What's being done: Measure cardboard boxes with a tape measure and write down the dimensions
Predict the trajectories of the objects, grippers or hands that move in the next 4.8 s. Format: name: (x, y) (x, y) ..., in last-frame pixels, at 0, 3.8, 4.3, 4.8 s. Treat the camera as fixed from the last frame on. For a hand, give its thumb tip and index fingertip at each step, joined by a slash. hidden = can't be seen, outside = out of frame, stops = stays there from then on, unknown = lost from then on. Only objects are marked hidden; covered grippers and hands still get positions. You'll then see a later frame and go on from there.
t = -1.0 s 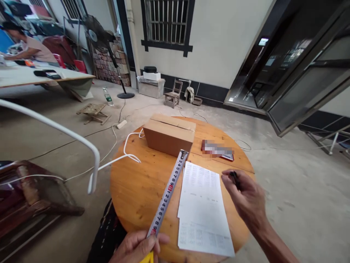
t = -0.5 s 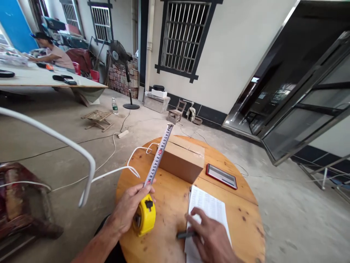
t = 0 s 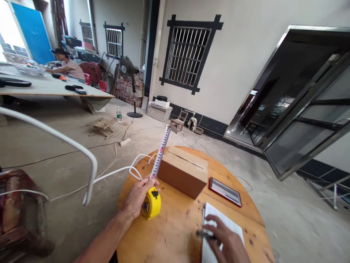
yellow tape measure: (152, 202) hidden hidden (81, 239)
black pen: (206, 235) (219, 202) (219, 204) (218, 207)
brown cardboard box: (182, 171) (171, 211) stops
right hand: (211, 229)/(204, 224) (207, 202)/(204, 196) (207, 209)/(205, 202) (206, 212)/(204, 203)

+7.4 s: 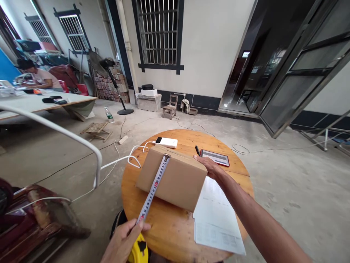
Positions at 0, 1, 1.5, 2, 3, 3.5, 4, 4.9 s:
yellow tape measure: (139, 248) hidden hidden (160, 258) outside (198, 252) (194, 254) (195, 237)
black pen: (197, 151) (197, 143) (191, 133) (241, 192) (229, 245) (229, 243) (250, 226) (260, 216)
brown cardboard box: (173, 178) (175, 157) (169, 152) (172, 153) stops
printed paper sheets: (217, 218) (217, 218) (217, 218) (217, 218) (211, 210) (213, 209) (215, 211) (215, 211)
right hand: (194, 156)/(198, 164) (193, 146)/(195, 152) (188, 139)/(190, 137) (235, 193)/(232, 198) (242, 240)/(225, 229) (243, 241)/(226, 232) (247, 224)/(235, 215) (243, 216)/(231, 212)

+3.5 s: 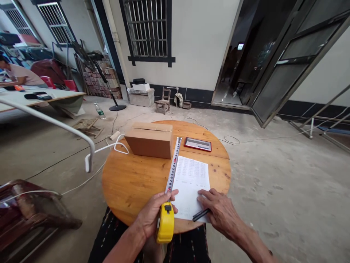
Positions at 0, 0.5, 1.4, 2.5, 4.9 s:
yellow tape measure: (166, 221) (163, 223) (167, 210) (163, 202) hidden
black pen: (201, 215) (220, 198) (226, 187) hidden hidden
left hand: (173, 192)/(175, 199) (170, 194)/(173, 202) (172, 184)/(178, 188) (171, 184)/(175, 186) unknown
right hand: (214, 212)/(200, 206) (217, 197)/(209, 190) (212, 188)/(203, 186) unknown

